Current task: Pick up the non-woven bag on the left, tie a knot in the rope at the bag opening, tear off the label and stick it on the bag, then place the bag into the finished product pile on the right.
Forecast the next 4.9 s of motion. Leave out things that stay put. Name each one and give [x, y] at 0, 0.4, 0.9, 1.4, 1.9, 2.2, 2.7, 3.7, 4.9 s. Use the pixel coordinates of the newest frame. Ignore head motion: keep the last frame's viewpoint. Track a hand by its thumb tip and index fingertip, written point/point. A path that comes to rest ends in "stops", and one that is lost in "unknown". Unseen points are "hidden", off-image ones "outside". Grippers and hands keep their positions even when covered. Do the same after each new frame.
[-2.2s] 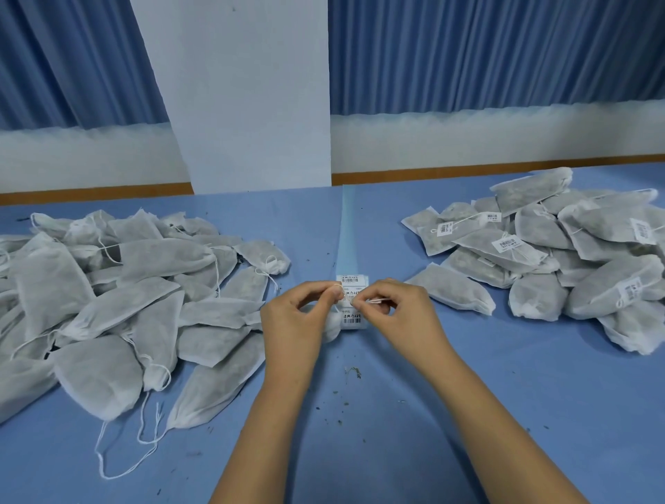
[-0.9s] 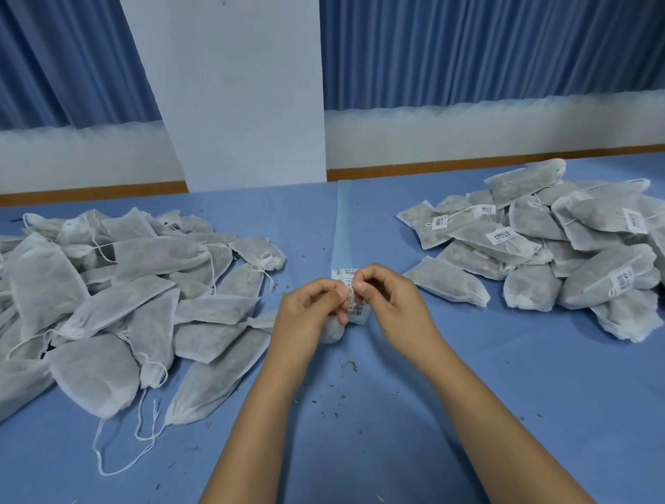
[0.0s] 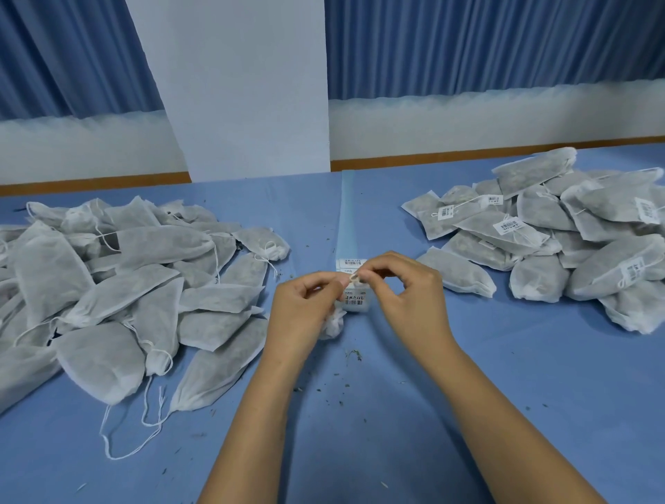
white non-woven drawstring bag: [330, 322] [324, 318] [319, 298] [299, 303] [310, 284] [312, 281] [289, 286] [315, 263] [322, 279]
roll of barcode labels: [352, 287] [352, 287] [352, 287] [352, 287] [352, 287] [352, 287] [352, 287] [352, 298] [348, 301]
white barcode label: hidden hidden hidden hidden hidden hidden [348, 302] [353, 319] [347, 318]
left hand: [343, 277]/[353, 281] [331, 292]/[347, 282] [292, 279]/[287, 275] [255, 287]/[247, 252] [302, 252]/[267, 244] [330, 274]/[279, 240] [275, 264]/[224, 244] [323, 271]/[329, 262] [339, 285]/[343, 279]
right hand: [364, 270]/[363, 276] [383, 259]/[377, 263] [346, 272]/[343, 281] [328, 285]/[325, 291] [329, 285]/[326, 288] [329, 294]/[321, 295] [359, 264]/[367, 273] [350, 294]/[345, 296] [350, 297]/[347, 301]

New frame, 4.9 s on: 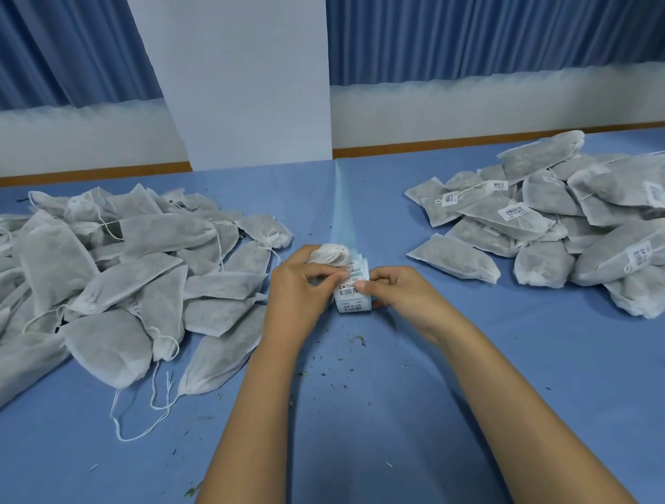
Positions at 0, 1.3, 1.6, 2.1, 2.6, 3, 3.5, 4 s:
white non-woven drawstring bag: [326, 265] [317, 270] [331, 278] [334, 275] [340, 279] [344, 273] [419, 258] [520, 184]
roll of barcode labels: [352, 287] [356, 269] stops
white barcode label: [351, 304] [376, 258] [340, 256] [341, 265] [341, 265] [343, 257] [439, 245] hidden
left hand: [343, 271]/[348, 266] [306, 247]/[319, 238] [327, 266]/[340, 232] [349, 281]/[353, 232] [338, 264]/[345, 230] [337, 255]/[328, 239] [429, 245]/[419, 240] [497, 250]/[478, 233]
right hand: [355, 283]/[351, 287] [389, 257]/[392, 268] [350, 256]/[355, 265] [344, 267]/[355, 275] [345, 261]/[374, 259] [349, 260]/[349, 259] [447, 263]/[443, 264] [554, 221]/[554, 220]

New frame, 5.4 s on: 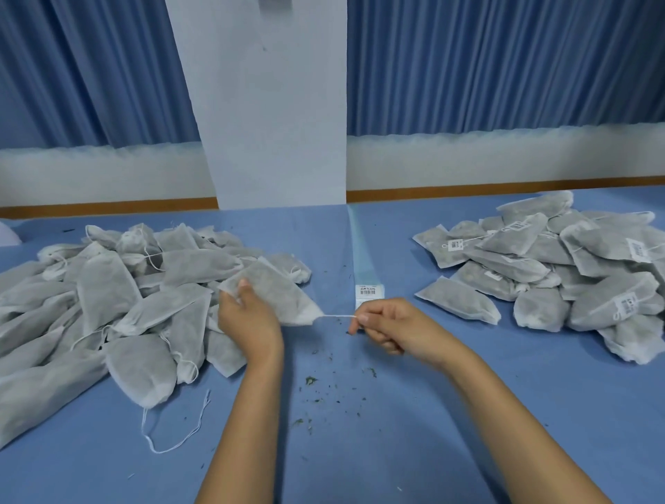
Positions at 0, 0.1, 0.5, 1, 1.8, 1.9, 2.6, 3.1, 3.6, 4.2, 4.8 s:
white non-woven drawstring bag: [274, 295] [291, 314] [291, 348] [328, 341] [343, 340] [345, 340] [349, 350] [340, 337] [344, 347] [333, 344] [328, 327]
left hand: [242, 284]/[247, 279] [250, 298]/[239, 273] [360, 310]/[359, 319] [343, 294]/[351, 307] [365, 318]/[368, 326] [367, 316]/[372, 323] [369, 328]/[371, 334] [354, 301]/[356, 309] [360, 305]/[366, 315] [353, 308]/[355, 312] [297, 285]/[313, 287]
right hand: [355, 313]/[351, 331] [362, 310]/[357, 328] [378, 302]/[374, 317] [384, 304]/[380, 312] [381, 296]/[377, 302] [382, 296]/[380, 302] [372, 303]/[369, 307] [366, 313]/[366, 321] [360, 307]/[369, 310] [399, 291]/[397, 294] [359, 309]/[359, 313]

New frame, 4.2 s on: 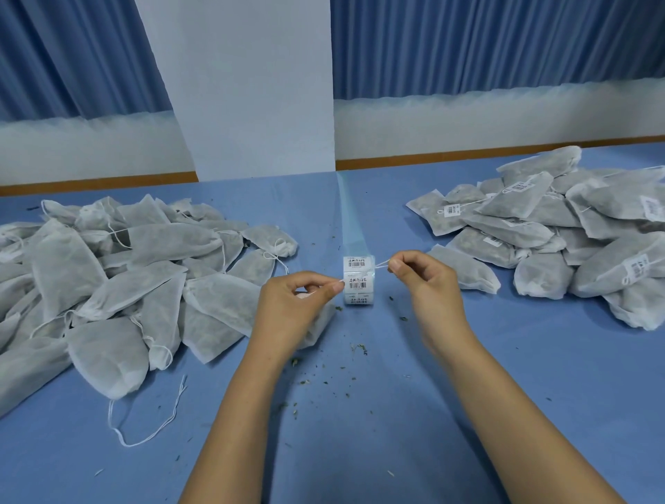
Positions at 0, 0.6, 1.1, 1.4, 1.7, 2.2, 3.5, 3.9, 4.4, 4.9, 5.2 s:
white non-woven drawstring bag: [316, 322] [311, 304] [306, 297] [310, 287] [289, 272] [316, 268] [322, 275] [321, 273] [321, 284] [331, 287] [330, 294]
roll of barcode labels: [359, 281] [359, 281] [359, 281] [359, 281] [358, 280] [347, 301] [366, 269] stops
white barcode label: [359, 298] hidden hidden hidden [357, 297] [349, 317] [354, 286] [358, 286] [366, 263] [362, 249] [341, 262]
left hand: [339, 281]/[341, 286] [276, 259]/[295, 259] [261, 253]/[273, 237] [316, 270]/[277, 249] [302, 275]/[298, 243] [342, 295]/[338, 275] [347, 284]/[337, 255] [349, 290]/[333, 253] [326, 275]/[330, 247] [331, 279]/[343, 246] [317, 267]/[337, 245]
right hand: [391, 261]/[388, 264] [345, 282]/[345, 287] [329, 300]/[329, 304] [343, 291]/[344, 291] [356, 282]/[362, 277] [343, 304]/[345, 297] [372, 259]/[365, 286] [367, 283]/[367, 293] [380, 262]/[382, 269] [345, 285]/[374, 260] [327, 296]/[353, 272]

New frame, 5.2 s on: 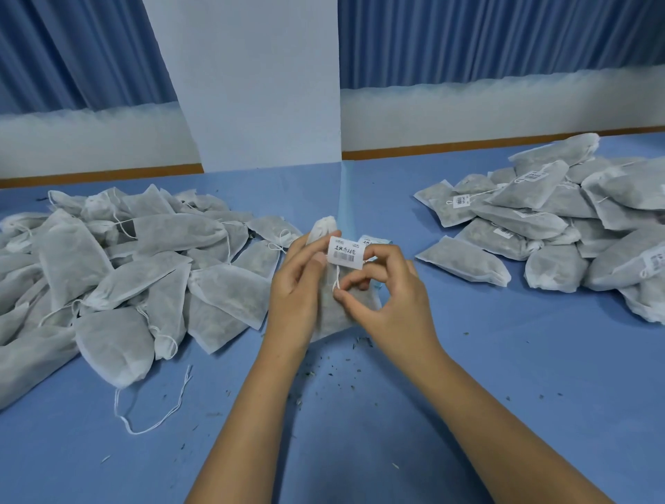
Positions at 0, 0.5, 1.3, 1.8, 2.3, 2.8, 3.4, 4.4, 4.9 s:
white non-woven drawstring bag: [335, 285] [338, 284] [333, 293] [319, 288] [333, 295] [337, 289] [345, 288] [421, 276] [511, 224]
white barcode label: [346, 253] [362, 249] [335, 270] [333, 292] [341, 276] [349, 275] [346, 273] [424, 264] [508, 214]
left hand: [322, 257]/[343, 236] [327, 272]/[341, 232] [312, 258]/[340, 233] [313, 250]/[315, 237] [326, 267]/[328, 240] [348, 270]/[349, 238] [349, 265]/[334, 221] [427, 249]/[405, 229] [478, 281]/[480, 266]
right hand: [332, 286]/[359, 262] [356, 267]/[370, 259] [327, 299]/[349, 278] [334, 292]/[345, 297] [348, 275]/[357, 285] [345, 277]/[361, 290] [355, 270]/[360, 272] [437, 297]/[434, 295] [526, 289]/[525, 284]

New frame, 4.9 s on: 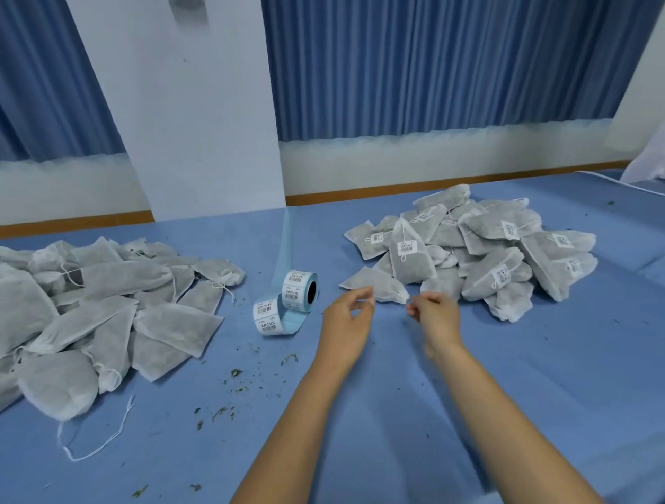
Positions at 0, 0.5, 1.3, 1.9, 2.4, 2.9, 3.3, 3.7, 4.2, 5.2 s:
white non-woven drawstring bag: [178, 326] [180, 322] [226, 336] [233, 325] [233, 346] [240, 330] [238, 324] stops
left hand: [371, 299]/[374, 288] [209, 329]/[186, 331] [203, 333]/[217, 328] [263, 303]/[254, 309] [261, 303]/[265, 307] [268, 320]/[273, 320] [267, 308]/[271, 308] [270, 314]/[271, 312] [260, 310]/[264, 308] [261, 307]/[264, 307]
right hand: [415, 303]/[412, 300] [251, 341]/[246, 338] [270, 313]/[266, 311] [279, 299]/[271, 302] [293, 297]/[289, 299] [273, 305]/[270, 310] [277, 299]/[272, 297] [268, 311]/[269, 310] [272, 302]/[271, 303] [265, 311]/[267, 314]

